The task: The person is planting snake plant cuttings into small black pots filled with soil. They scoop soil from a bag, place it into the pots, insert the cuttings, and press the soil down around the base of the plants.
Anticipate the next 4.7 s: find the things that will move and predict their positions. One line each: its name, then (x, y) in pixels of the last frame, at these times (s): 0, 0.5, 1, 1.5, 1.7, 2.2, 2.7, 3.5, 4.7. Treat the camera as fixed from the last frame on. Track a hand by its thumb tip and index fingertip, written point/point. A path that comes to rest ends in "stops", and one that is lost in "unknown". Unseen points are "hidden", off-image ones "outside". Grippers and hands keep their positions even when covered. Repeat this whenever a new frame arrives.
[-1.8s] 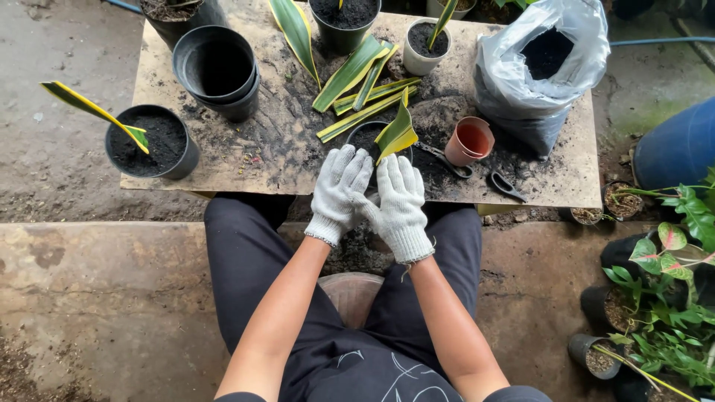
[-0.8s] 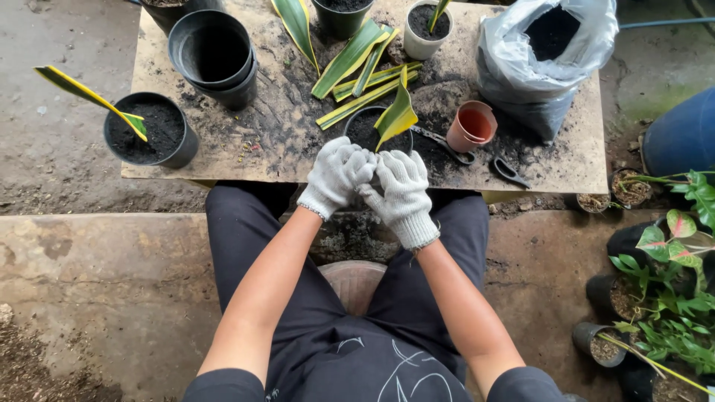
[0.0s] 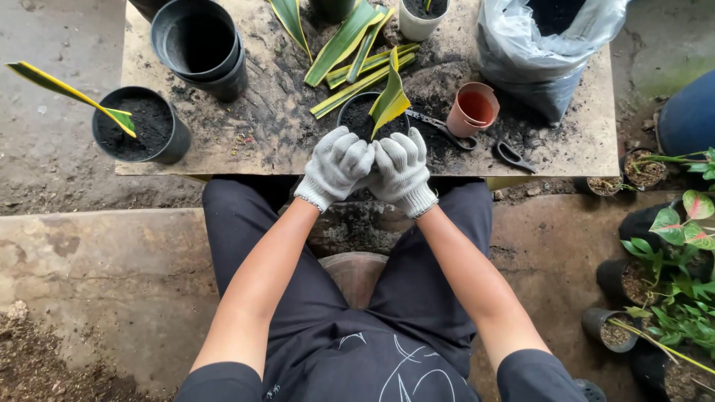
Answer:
left hand: (367, 171)/(367, 147) (368, 166)/(365, 145) (378, 167)/(374, 149) (382, 168)/(371, 155) (382, 163)/(368, 157) (383, 172)/(366, 158) (384, 179)/(369, 156) (368, 155)/(357, 104) (366, 122)/(367, 98)
right hand: (364, 167)/(373, 144) (363, 171)/(370, 147) (371, 159)/(375, 141) (366, 159)/(369, 141) (364, 162)/(367, 142) (366, 165)/(369, 143) (362, 163)/(370, 133) (362, 160)/(384, 115) (376, 142)/(373, 104)

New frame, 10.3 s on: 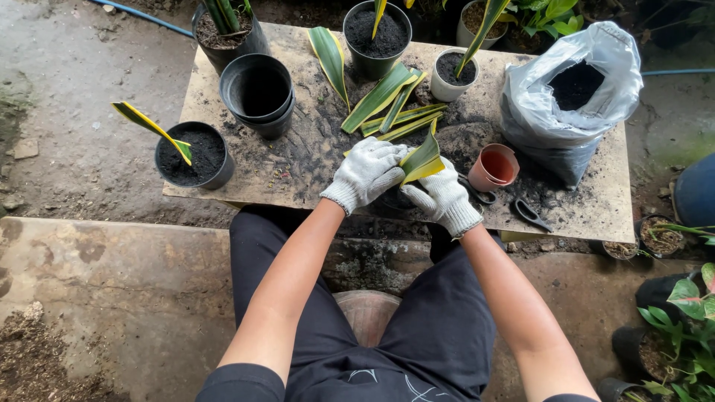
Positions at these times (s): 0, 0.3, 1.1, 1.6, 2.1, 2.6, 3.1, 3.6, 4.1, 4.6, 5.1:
left hand: (406, 171)/(404, 160) (406, 171)/(404, 160) (401, 171)/(405, 151) (401, 170)/(403, 158) (400, 168)/(403, 153) (399, 177)/(398, 155) (404, 205)/(397, 160) (395, 199)/(394, 158) (393, 198)/(390, 160) (384, 213)/(394, 177) (390, 209)/(401, 187)
right hand: (400, 190)/(402, 167) (400, 189)/(402, 168) (402, 188)/(402, 166) (401, 188)/(402, 167) (401, 187)/(401, 167) (405, 192)/(405, 163) (396, 195)/(405, 163) (389, 199)/(407, 162) (389, 200)/(409, 165) (379, 208)/(413, 174) (394, 219)/(400, 199)

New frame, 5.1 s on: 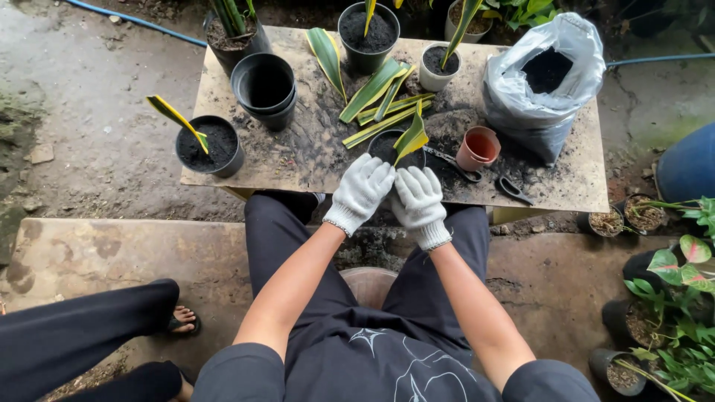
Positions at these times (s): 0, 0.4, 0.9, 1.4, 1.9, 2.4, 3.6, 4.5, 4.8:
left hand: (387, 186)/(395, 165) (394, 176)/(391, 158) (386, 177)/(381, 161) (373, 172)/(381, 152) (388, 189)/(389, 162) (386, 178)/(391, 164) (391, 192)/(379, 157) (391, 188)/(384, 144) (396, 190)/(388, 138)
right hand: (390, 193)/(395, 173) (389, 190)/(391, 174) (403, 189)/(417, 164) (389, 189)/(413, 151) (388, 189)/(400, 163) (389, 192)/(391, 170) (398, 195)/(417, 163) (394, 191)/(408, 153) (394, 189)/(408, 149)

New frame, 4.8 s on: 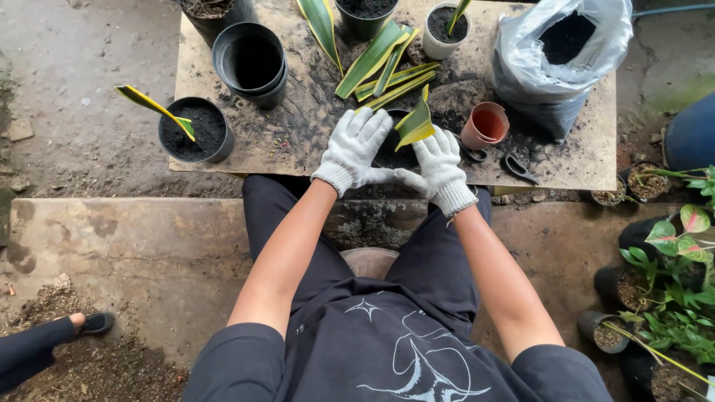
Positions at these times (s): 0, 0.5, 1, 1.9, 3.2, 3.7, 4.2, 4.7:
left hand: (396, 176)/(388, 120) (396, 175)/(391, 122) (398, 172)/(394, 118) (389, 177)/(381, 130) (392, 171)/(393, 151) (388, 175)/(378, 124) (388, 172)/(383, 135) (391, 169)/(395, 150)
right hand: (395, 175)/(409, 130) (392, 167)/(404, 129) (393, 159)/(400, 122) (390, 167)/(414, 134) (395, 176)/(392, 159) (393, 172)/(418, 138) (396, 175)/(412, 141) (398, 174)/(403, 151)

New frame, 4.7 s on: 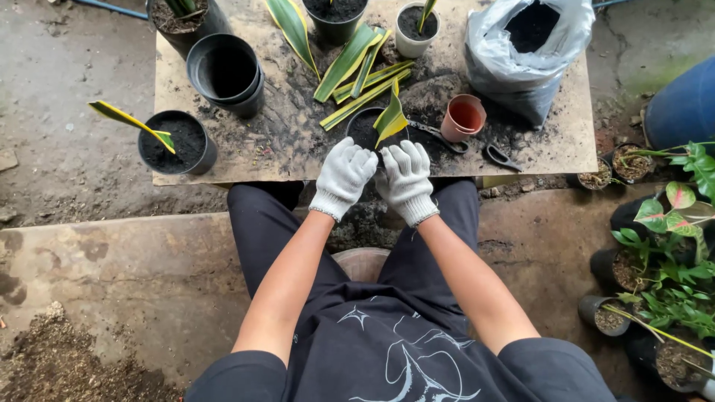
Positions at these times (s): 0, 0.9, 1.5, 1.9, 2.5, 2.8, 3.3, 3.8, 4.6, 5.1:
left hand: (373, 168)/(375, 149) (368, 192)/(370, 159) (367, 182)/(358, 134) (365, 177)/(359, 132) (361, 177)/(359, 134) (363, 172)/(359, 132) (372, 172)/(358, 125) (375, 160)/(364, 120) (370, 158)/(371, 155) (369, 159)/(366, 149)
right hand: (379, 172)/(381, 149) (373, 189)/(382, 149) (368, 184)/(385, 149) (373, 166)/(396, 131) (366, 156)/(384, 124) (365, 150)/(377, 114) (372, 153)/(379, 120) (372, 159)/(386, 129) (374, 162)/(372, 155) (381, 169)/(381, 150)

